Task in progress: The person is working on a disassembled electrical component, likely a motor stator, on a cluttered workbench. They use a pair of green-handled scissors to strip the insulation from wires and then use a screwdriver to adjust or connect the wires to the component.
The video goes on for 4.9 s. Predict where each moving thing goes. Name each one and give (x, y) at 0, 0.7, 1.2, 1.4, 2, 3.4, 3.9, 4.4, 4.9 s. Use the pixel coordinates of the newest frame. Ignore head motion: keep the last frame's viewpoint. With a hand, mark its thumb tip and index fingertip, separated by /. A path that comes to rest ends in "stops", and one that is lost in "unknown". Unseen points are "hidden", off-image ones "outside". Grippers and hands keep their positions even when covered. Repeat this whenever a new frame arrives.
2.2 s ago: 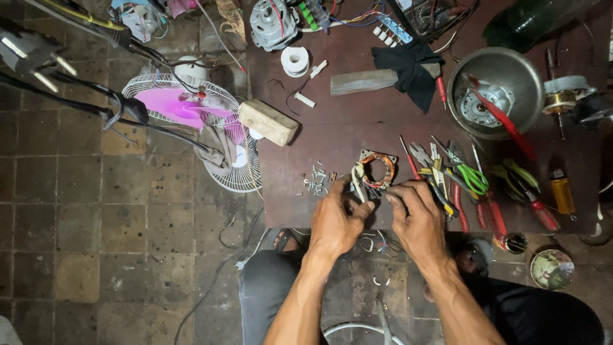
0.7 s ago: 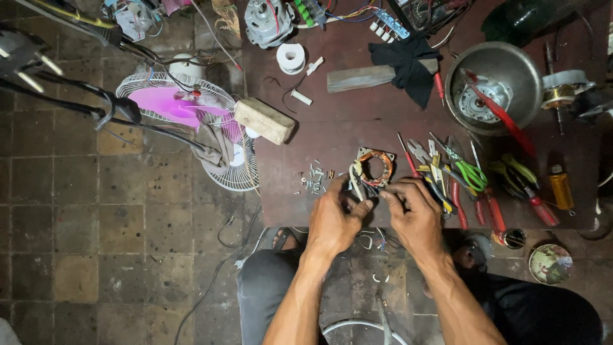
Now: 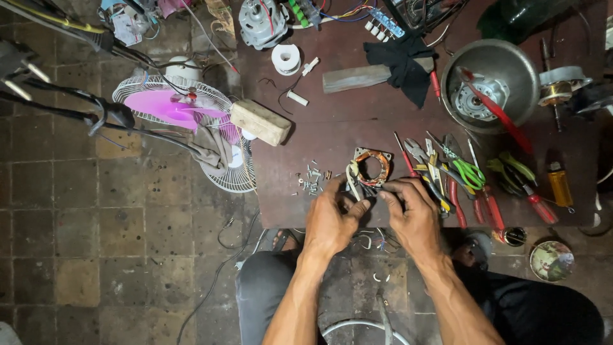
green-handled scissors: (461, 166) (461, 166) (461, 166) (461, 166) (461, 166) (461, 166) (461, 166) (461, 166) (476, 177)
left hand: (369, 205)/(351, 179) (369, 206)/(351, 180) (369, 206)/(352, 180) (368, 206)/(352, 179) (369, 207)/(353, 182) (368, 205)/(353, 183) (368, 204)/(346, 178) (321, 225)/(330, 215) (315, 233)/(316, 230)
right hand: (384, 192)/(384, 189) (378, 192)/(380, 190) (374, 194)/(380, 190) (374, 192)/(378, 189) (384, 194)/(382, 191) (378, 190)/(377, 189) (385, 198)/(384, 189) (484, 186)/(473, 165) (483, 198)/(482, 178)

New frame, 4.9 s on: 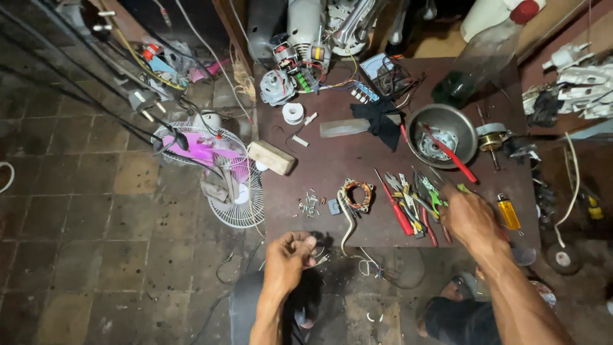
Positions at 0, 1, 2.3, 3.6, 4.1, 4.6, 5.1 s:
green-handled scissors: (433, 195) (360, 265) (361, 290) (416, 175) stops
long black sleeve tubing: hidden (336, 240) (331, 270) (332, 288) hidden hidden hidden
left hand: (313, 241)/(314, 239) (333, 242)/(330, 235) (331, 274)/(353, 251) (353, 229)/(355, 221) (338, 217)/(333, 207) (345, 219)/(334, 204) (348, 225)/(339, 210)
right hand: (443, 214)/(442, 200) (375, 285)/(364, 267) (384, 312)/(361, 298) (359, 236)/(360, 227) (368, 217)/(367, 209) (363, 216)/(363, 209) (361, 215)/(362, 208)

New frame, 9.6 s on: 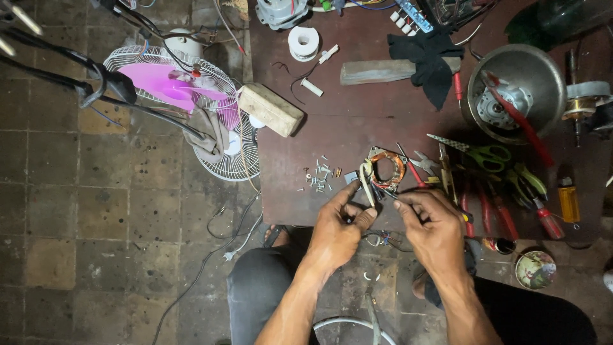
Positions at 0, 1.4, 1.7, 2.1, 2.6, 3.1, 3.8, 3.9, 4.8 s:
left hand: (375, 213)/(360, 185) (376, 215)/(360, 188) (375, 215)/(359, 187) (359, 204)/(347, 171) (343, 199)/(370, 144) (348, 195)/(372, 144) (355, 198)/(371, 145) (354, 197)/(371, 146) (361, 205)/(353, 160)
right hand: (394, 203)/(396, 199) (392, 200)/(391, 196) (393, 199)/(392, 193) (390, 199)/(393, 195) (389, 195)/(393, 192) (389, 194)/(391, 193) (387, 192)/(392, 192) (387, 192)/(392, 192) (411, 206)/(416, 193)

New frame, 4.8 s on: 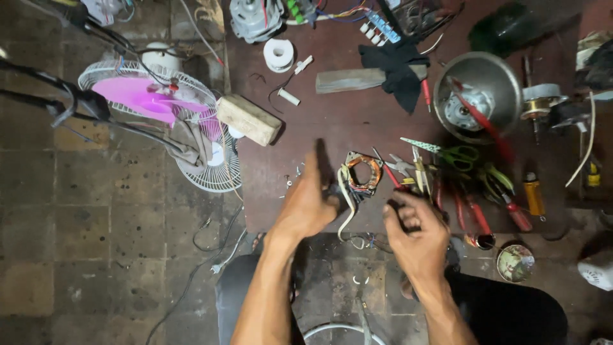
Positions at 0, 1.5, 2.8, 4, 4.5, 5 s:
green-handled scissors: (443, 151) (448, 149) (376, 244) (362, 262) (369, 281) (444, 178)
long black sleeve tubing: hidden (340, 206) (365, 248) (338, 240) (332, 319) (328, 289)
left hand: (341, 210)/(332, 167) (333, 216)/(345, 216) (367, 256)/(373, 255) (346, 243)/(348, 251) (348, 260)/(365, 235) (334, 222)/(341, 213)
right hand: (391, 209)/(394, 196) (473, 173)/(466, 175) (370, 270)/(380, 253) (371, 289)/(359, 263) (379, 311)/(360, 292) (458, 201)/(457, 192)

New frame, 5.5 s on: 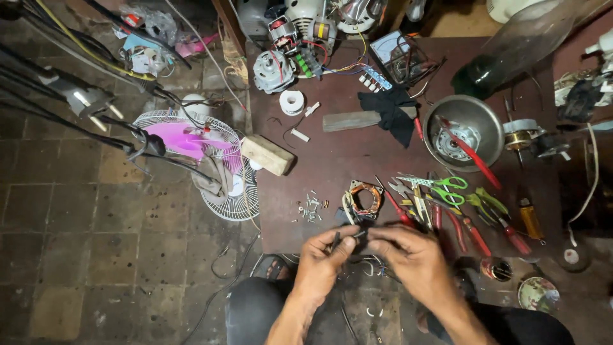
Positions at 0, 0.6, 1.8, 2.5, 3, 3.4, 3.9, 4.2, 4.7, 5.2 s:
long black sleeve tubing: (343, 309) (338, 305) (340, 299) (340, 290) (343, 291) (345, 288) (349, 286) (340, 268) (335, 280) (336, 288)
left hand: (353, 241)/(358, 228) (356, 235)/(353, 222) (345, 230)/(339, 217) (357, 232)/(347, 209) (360, 233)/(345, 211) (356, 232)/(344, 208) (352, 233)/(336, 218) (323, 236)/(325, 234) (333, 227)/(337, 219) (329, 227)/(339, 223)
right hand: (372, 249)/(369, 232) (391, 233)/(390, 226) (384, 209)/(374, 203) (381, 215)/(371, 206) (382, 217)/(373, 203) (383, 216)/(377, 202) (394, 213)/(388, 200) (460, 215)/(447, 207) (461, 204)/(451, 192) (452, 202)/(453, 189)

